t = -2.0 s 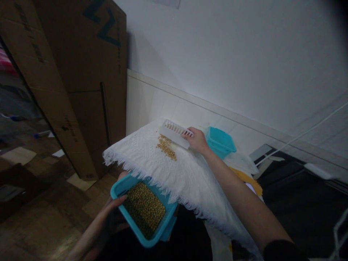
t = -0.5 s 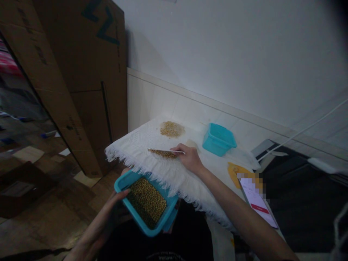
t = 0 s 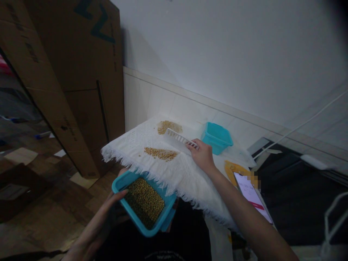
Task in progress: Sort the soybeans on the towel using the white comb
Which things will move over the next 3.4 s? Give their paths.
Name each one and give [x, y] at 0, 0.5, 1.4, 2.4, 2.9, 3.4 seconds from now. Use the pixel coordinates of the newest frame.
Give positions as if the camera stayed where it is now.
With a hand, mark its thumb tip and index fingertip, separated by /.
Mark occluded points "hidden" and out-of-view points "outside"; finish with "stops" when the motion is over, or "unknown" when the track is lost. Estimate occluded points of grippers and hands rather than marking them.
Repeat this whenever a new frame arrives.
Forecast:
white plastic comb: [182, 141] [175, 148] [166, 150] [198, 163] [197, 169] [200, 171]
right hand: [186, 145]/[186, 146] [183, 151]/[182, 153] [172, 148]/[175, 149] [206, 165]/[205, 166] [206, 169]/[203, 171] [209, 172]/[207, 173]

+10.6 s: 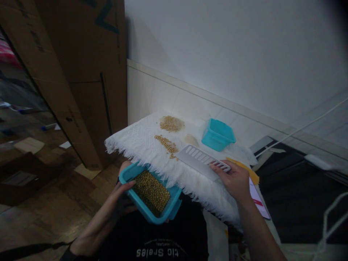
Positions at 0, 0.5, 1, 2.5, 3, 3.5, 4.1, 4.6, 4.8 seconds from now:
white plastic comb: [202, 162] [202, 163] [199, 164] [200, 161] [198, 162] [190, 161] [185, 173] [196, 159] [194, 159]
right hand: [210, 164]/[210, 165] [210, 166]/[211, 167] [207, 166]/[207, 168] [208, 163]/[208, 165] [206, 165]/[206, 166] [199, 163]/[198, 165] [196, 172]/[194, 174] [204, 161]/[204, 163] [201, 161]/[200, 162]

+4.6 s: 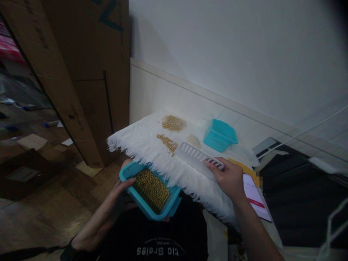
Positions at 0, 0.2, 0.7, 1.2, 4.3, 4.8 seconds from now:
white plastic comb: [198, 159] [196, 159] [191, 155] [186, 161] [196, 159] [200, 158]
right hand: [207, 161]/[206, 163] [204, 161]/[202, 163] [198, 158]/[197, 158] [194, 163]/[193, 165] [204, 162]/[204, 164] [207, 159]/[208, 163]

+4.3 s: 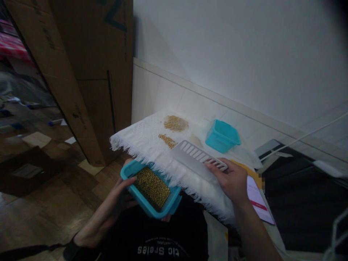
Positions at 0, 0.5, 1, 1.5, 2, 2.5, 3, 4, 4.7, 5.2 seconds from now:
white plastic comb: [198, 159] [202, 158] [201, 158] [198, 159] [194, 155] [197, 159] [198, 165] [191, 167] [197, 155] [194, 158]
right hand: [206, 163]/[206, 164] [209, 160]/[209, 163] [208, 162]/[209, 165] [205, 163]/[206, 166] [200, 158]/[199, 160] [205, 163]/[205, 164] [206, 169]/[206, 170] [200, 171]/[198, 173] [205, 157]/[204, 159] [203, 160]/[202, 162]

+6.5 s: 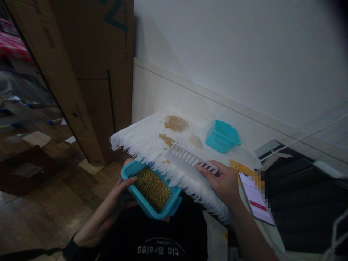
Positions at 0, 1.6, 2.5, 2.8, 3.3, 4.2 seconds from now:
white plastic comb: [190, 162] [188, 153] [189, 159] [187, 158] [183, 159] [183, 153]
left hand: [134, 184]/[137, 171] [134, 178]/[137, 170] stops
right hand: [199, 166]/[197, 167] [196, 154]/[195, 156] [196, 161]/[196, 164] [193, 161]/[193, 164] [188, 162]/[187, 165] [188, 154]/[188, 157]

